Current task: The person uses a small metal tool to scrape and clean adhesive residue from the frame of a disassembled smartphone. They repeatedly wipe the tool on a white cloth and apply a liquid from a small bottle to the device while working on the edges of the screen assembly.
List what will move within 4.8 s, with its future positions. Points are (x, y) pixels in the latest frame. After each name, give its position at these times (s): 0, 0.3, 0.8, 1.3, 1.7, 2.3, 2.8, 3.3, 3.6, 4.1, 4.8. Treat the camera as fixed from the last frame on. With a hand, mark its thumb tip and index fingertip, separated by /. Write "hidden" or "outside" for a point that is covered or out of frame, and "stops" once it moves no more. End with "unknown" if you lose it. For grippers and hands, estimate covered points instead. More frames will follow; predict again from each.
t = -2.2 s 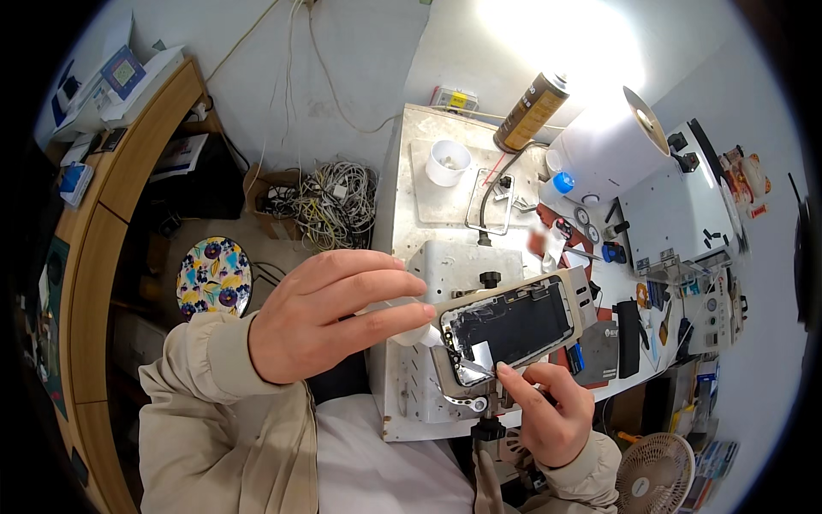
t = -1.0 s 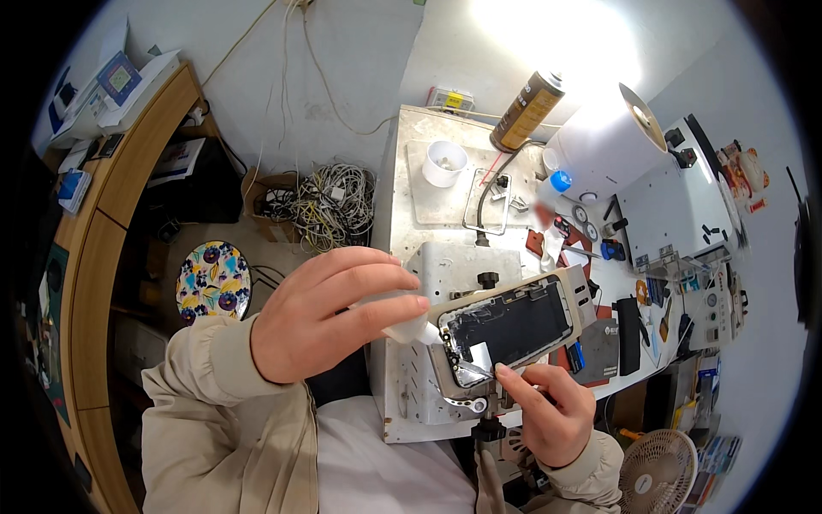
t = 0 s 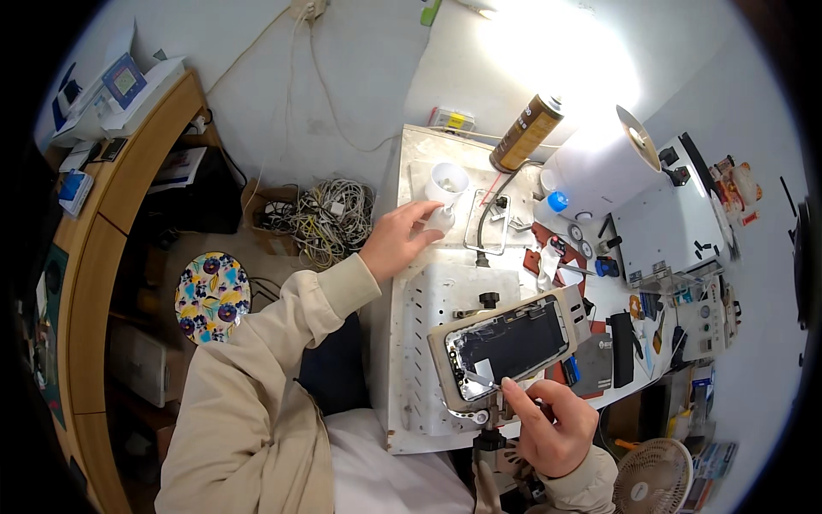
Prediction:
small metal scraper knife: (510, 392) (508, 390) (507, 390) (507, 387) (510, 386) (498, 382) (495, 383) (546, 417) (551, 435) (530, 442) (567, 243)
smartphone screen assembly: (507, 346) (507, 346) (507, 346) (507, 346) (507, 346) (507, 346) (507, 346) (507, 346) (507, 346) (507, 346) (493, 332)
beige swivelling holder plate: (511, 346) (511, 346) (511, 346) (511, 346) (511, 346) (511, 346) (511, 346) (511, 346) (511, 346) (511, 346) (498, 326)
silver clamp lever: (467, 415) (467, 415) (467, 415) (467, 415) (467, 415) (467, 415) (467, 415) (467, 415) (467, 415) (467, 415) (457, 438)
left hand: (439, 237)/(440, 205) (435, 240)/(434, 196) (416, 232)/(403, 184) (396, 234)/(393, 191) (421, 352)/(434, 343) (425, 367)/(440, 365) (422, 365)/(441, 366) (531, 250)/(545, 243) (584, 300)/(576, 305) (453, 276)/(441, 270) (419, 442)/(435, 430)
right hand: (522, 411)/(503, 382) (522, 409)/(503, 380) (530, 411)/(501, 380) (531, 408)/(503, 378) (534, 406)/(505, 375) (526, 403)/(502, 372) (525, 403)/(502, 374) (531, 424)/(542, 408) (538, 440)/(548, 425) (528, 430)/(539, 417) (562, 249)/(556, 260)

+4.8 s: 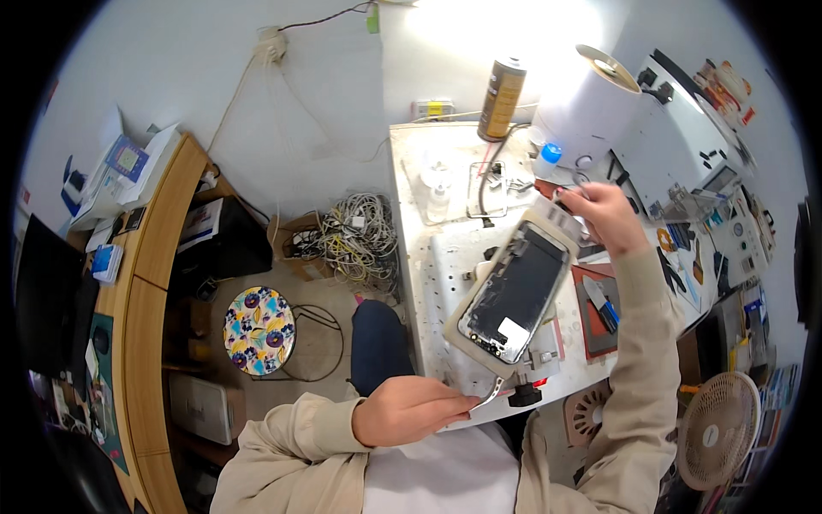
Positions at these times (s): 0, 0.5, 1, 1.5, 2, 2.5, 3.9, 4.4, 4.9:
small metal scraper knife: (565, 188) (578, 179) (581, 357) (581, 350) (576, 348) (572, 347) (569, 343) stops
smartphone screen assembly: (515, 292) (506, 293) (484, 286) (552, 336) stops
beige swivelling holder plate: (519, 285) (502, 285) (477, 280) (485, 218) stops
silver clamp lever: (487, 398) (486, 390) (486, 381) (463, 389) (447, 370) (442, 372) (491, 370) stops
left hand: (459, 415)/(471, 398) (393, 214)/(400, 178) (404, 180)/(410, 178) (441, 428)/(443, 401) (421, 361)/(411, 344) (419, 361)/(414, 344) (534, 319)/(561, 304) (536, 319)/(565, 312) (535, 315)/(561, 310)
right hand: (561, 194)/(561, 208) (580, 192)/(569, 193) (600, 377)/(596, 350) (597, 370)/(589, 341) (591, 369)/(583, 340) (586, 367)/(579, 340) (587, 357)/(578, 336) (585, 364)/(578, 335) (582, 361)/(577, 334)

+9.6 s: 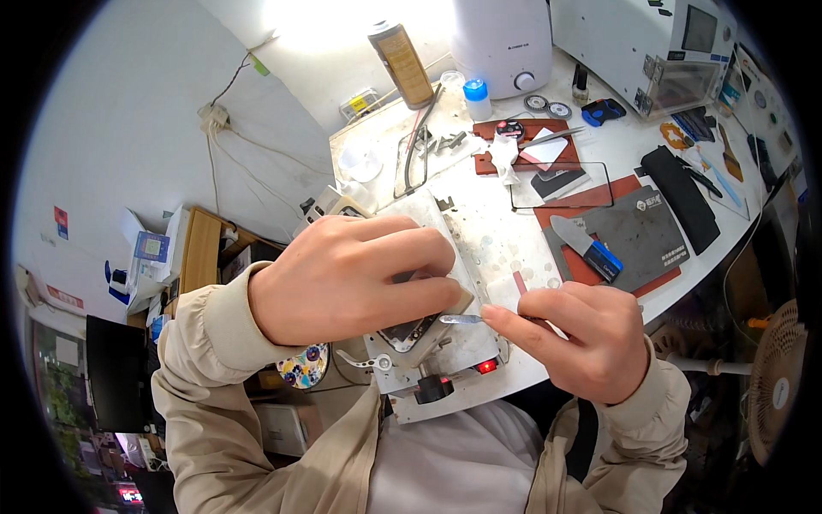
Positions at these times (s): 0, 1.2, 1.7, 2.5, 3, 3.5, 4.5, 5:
left hand: (412, 307)/(438, 293) (417, 298)/(445, 290) (416, 298)/(447, 290) (394, 398)/(419, 321) (396, 396)/(421, 322) (396, 391)/(421, 321) (395, 379)/(420, 321) (393, 369)/(421, 321)

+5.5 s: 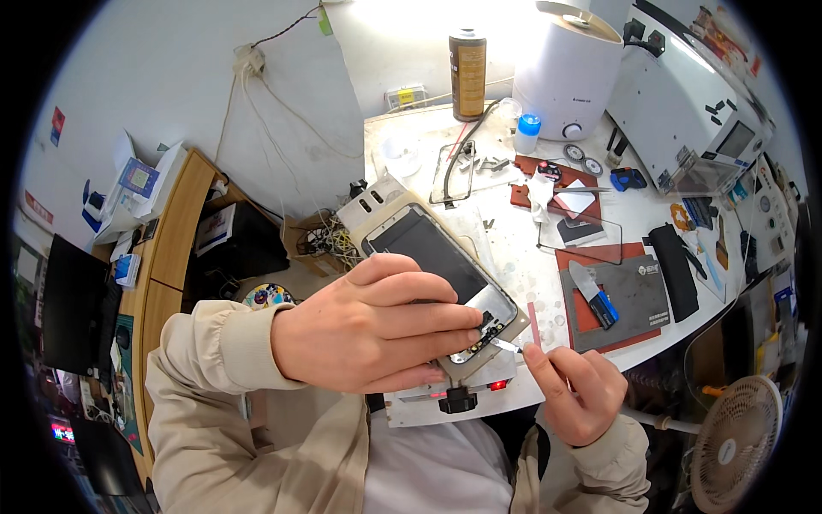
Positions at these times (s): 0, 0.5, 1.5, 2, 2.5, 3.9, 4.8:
small translucent squeeze bottle: (402, 175) (402, 175) (397, 191) (304, 182) (430, 315) (447, 316) (447, 314)
small metal scraper knife: (525, 353) (529, 352) (572, 358) (538, 362) (527, 358) stops
left hand: (429, 375)/(461, 336) (408, 302)/(425, 258) (400, 205)/(400, 172) (321, 197)/(297, 161) (402, 323)/(451, 303) (424, 322)/(472, 311) (418, 320)/(468, 308)
right hand: (549, 380)/(529, 347) (556, 376)/(534, 347) (581, 375)/(568, 358) (559, 388)/(536, 352) (552, 375)/(528, 351) stops

